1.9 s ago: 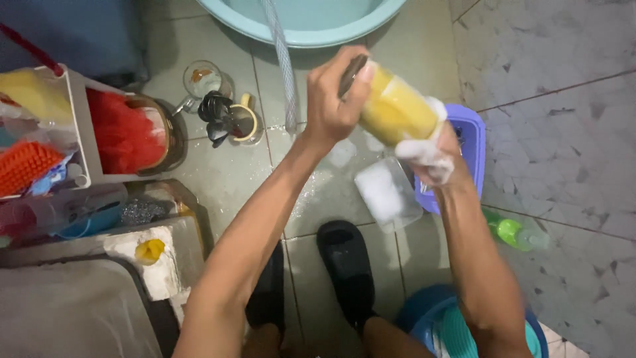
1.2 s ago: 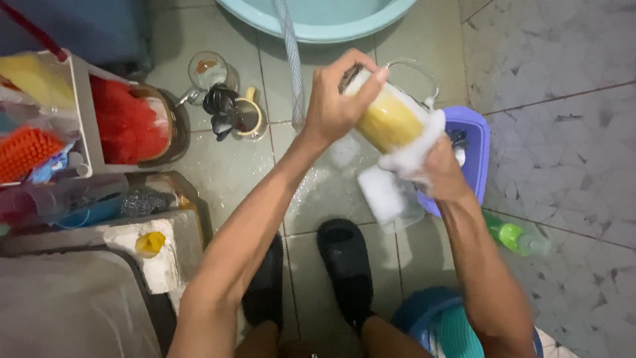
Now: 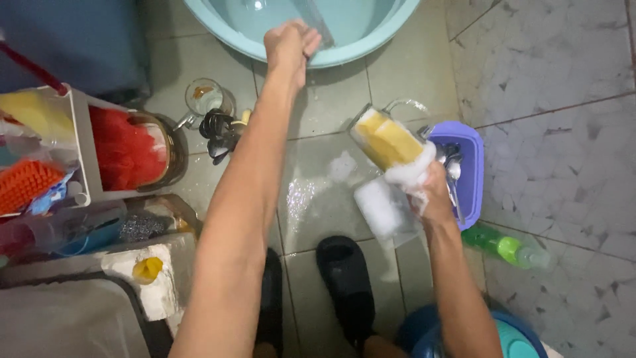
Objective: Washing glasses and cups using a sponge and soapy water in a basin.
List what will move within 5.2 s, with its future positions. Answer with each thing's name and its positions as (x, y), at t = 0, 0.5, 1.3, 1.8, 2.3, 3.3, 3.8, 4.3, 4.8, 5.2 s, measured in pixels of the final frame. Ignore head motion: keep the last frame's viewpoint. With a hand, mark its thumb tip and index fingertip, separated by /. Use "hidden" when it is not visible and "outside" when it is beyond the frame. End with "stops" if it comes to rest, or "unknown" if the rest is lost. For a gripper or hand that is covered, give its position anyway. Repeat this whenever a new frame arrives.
plain clear glass mug: (393, 142) (360, 140) (291, 143) (305, 152) (303, 157) (308, 159) (302, 166) (303, 164) (295, 166) (291, 170)
yellow sponge: (390, 140) (356, 140) (288, 143) (303, 148) (325, 157) (314, 169) (304, 172) (310, 169) (305, 167) (291, 174)
braided water hose: (316, 22) (260, 36) stops
left hand: (303, 27)/(300, 23) (310, 84)/(322, 125) (260, 121)/(261, 109) (271, 124)/(273, 114) (283, 155)/(278, 111) (273, 111)/(305, 129) (300, 147)/(286, 126) (243, 114)/(299, 145) (288, 137)/(284, 131) (286, 154)/(280, 129)
right hand: (390, 176)/(399, 145) (371, 171)/(375, 149) (309, 182)/(299, 154) (331, 187)/(327, 176) (324, 186)/(327, 158) (327, 202)/(327, 181) (313, 214)/(312, 181) (328, 215)/(326, 193) (322, 210)/(312, 202) (303, 226)/(297, 194)

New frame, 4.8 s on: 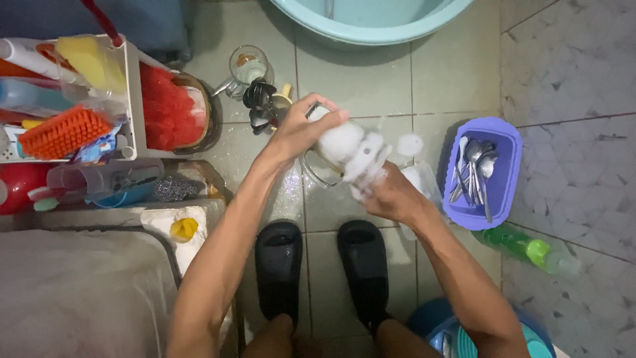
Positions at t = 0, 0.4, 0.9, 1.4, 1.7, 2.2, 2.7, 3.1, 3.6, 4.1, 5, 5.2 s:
plain clear glass mug: (346, 144) (345, 148) (358, 138) (345, 143) (347, 134) (338, 120) (328, 116) (345, 137) (354, 120) (383, 138) (350, 121) (335, 119)
yellow sponge: (348, 148) (338, 153) (351, 139) (350, 149) (342, 139) (400, 153) (371, 120) (394, 110) (396, 136) (413, 95) (392, 120) (370, 131)
left hand: (346, 114)/(337, 108) (346, 131)/(337, 105) (329, 93)/(346, 113) (348, 107)/(334, 112) (349, 115)/(342, 93) (330, 97)/(322, 90) (329, 100)/(310, 95) (318, 103)/(325, 106) (340, 125)/(318, 116) (374, 149)/(352, 113) (358, 148)/(351, 149) (351, 134)/(345, 139)
right hand: (360, 193)/(351, 183) (344, 206)/(341, 174) (352, 183)/(357, 156) (342, 185)/(336, 162) (350, 187)/(356, 145) (385, 140)/(386, 125) (352, 165)/(350, 143) (414, 132)/(409, 99) (404, 123)/(391, 111) (433, 121)/(423, 114) (381, 133)/(394, 124) (352, 157)/(368, 135)

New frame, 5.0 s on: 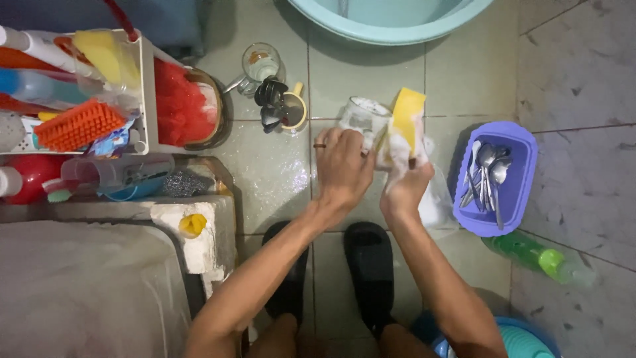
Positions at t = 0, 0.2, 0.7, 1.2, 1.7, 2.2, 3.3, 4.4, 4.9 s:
plain clear glass mug: (362, 121) (347, 119) (343, 130) (348, 137) (338, 152) (345, 163) (291, 172) stops
yellow sponge: (405, 121) (382, 132) (383, 149) (380, 142) (361, 150) (370, 140) (378, 151) (411, 150) (394, 148)
left hand: (369, 149)/(362, 150) (363, 135)/(356, 140) (328, 126)/(327, 145) (338, 144)/(327, 179) (325, 161)/(313, 183) (344, 171)/(323, 185) (278, 174)/(279, 187) (246, 101)/(240, 89) (251, 88)/(252, 88)
right hand: (394, 135)/(406, 126) (363, 158)/(380, 136) (387, 158)/(396, 138) (389, 149)/(390, 126) (370, 146)/(369, 133) (357, 159)/(371, 138) (371, 154)/(388, 141) (405, 151)/(422, 136) (393, 151)/(408, 138)

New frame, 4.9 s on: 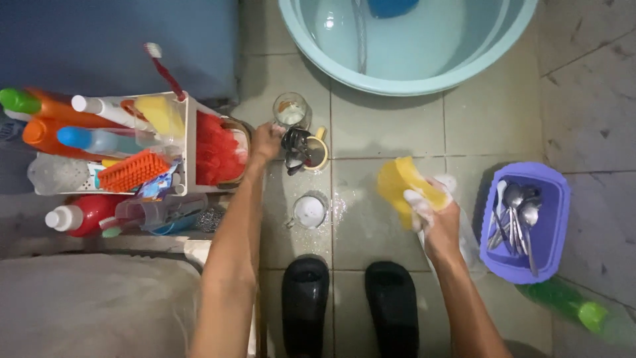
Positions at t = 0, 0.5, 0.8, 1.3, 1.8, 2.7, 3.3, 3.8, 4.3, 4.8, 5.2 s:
yellow sponge: (409, 189) (410, 188) (410, 190) (408, 191) (409, 195) (475, 301) (480, 269) (445, 236) (480, 236) outside outside
glass mug with orange fruit print: (289, 110) (283, 110) (274, 112) (271, 120) (224, 115) (400, 294) (450, 354) (429, 315) (421, 348) outside outside
left hand: (277, 130)/(279, 130) (271, 105)/(273, 117) (264, 100)/(272, 109) (268, 89)/(271, 98) (281, 80)/(275, 112) (397, 218)/(391, 245) (428, 286)/(435, 285) (394, 248)/(394, 278) (392, 261)/(394, 294) (342, 334)/outside (364, 272)/(342, 303)
right hand: (408, 192)/(423, 179) (411, 189)/(424, 176) (414, 189)/(423, 176) (410, 192)/(422, 179) (413, 199)/(420, 182) (463, 338)/(486, 281) (479, 288)/(497, 273) (447, 253)/(456, 246) (472, 243)/(492, 239) outside outside

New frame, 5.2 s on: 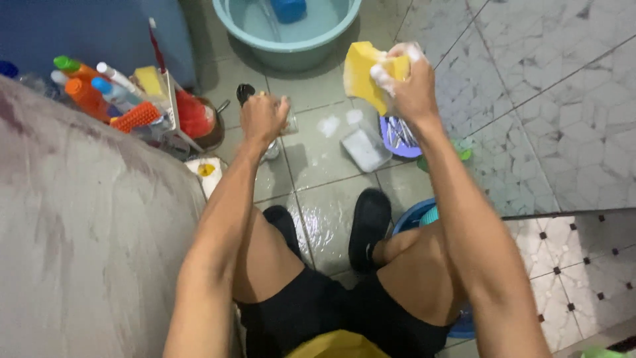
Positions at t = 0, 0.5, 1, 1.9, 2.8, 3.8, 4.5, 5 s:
yellow sponge: (373, 75) (360, 61) (355, 66) (311, 84) (326, 75) (322, 82) (313, 94) (312, 94)
glass mug with orange fruit print: (284, 121) (274, 102) (323, 81) (291, 84) (311, 70) (305, 83) (303, 80) (300, 76)
left hand: (285, 99)/(279, 121) (315, 106)/(313, 108) (306, 70)/(307, 88) (282, 51)/(281, 68) (291, 47)/(291, 66) (294, 49)/(288, 70) (290, 49)/(279, 67) (292, 45)/(280, 66)
right hand: (379, 71)/(388, 63) (361, 57)/(375, 45) (359, 60)/(370, 52) (310, 84)/(317, 89) (340, 85)/(327, 56) (334, 85)/(326, 83) (318, 106)/(311, 108) (312, 107)/(313, 108)

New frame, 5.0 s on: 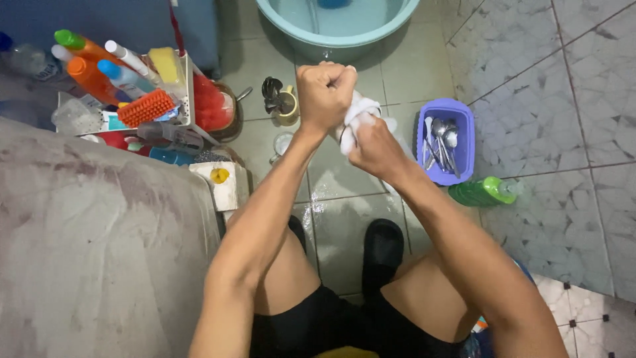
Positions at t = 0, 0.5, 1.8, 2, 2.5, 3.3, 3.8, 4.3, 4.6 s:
yellow sponge: (356, 119) (367, 132) (357, 132) (360, 134) (364, 134) (399, 88) (368, 96) (353, 104) (360, 106)
glass mug with orange fruit print: (350, 111) (363, 120) (347, 123) (351, 124) (356, 124) (389, 78) (360, 86) (346, 96) (355, 99)
left hand: (346, 70)/(328, 96) (373, 78)/(354, 102) (375, 79)/(345, 102) (376, 79)/(354, 110) (381, 84)/(363, 114) (389, 75)/(376, 95) (358, 58)/(345, 71) (353, 71)/(332, 79) (361, 75)/(340, 86)
right hand: (353, 136)/(354, 137) (343, 159)/(366, 148) (359, 149)/(338, 136) (351, 160)/(354, 154) (356, 165)/(360, 158) (365, 145)/(361, 120) (343, 142)/(344, 119) (333, 144)/(337, 124) (345, 141)/(353, 124)

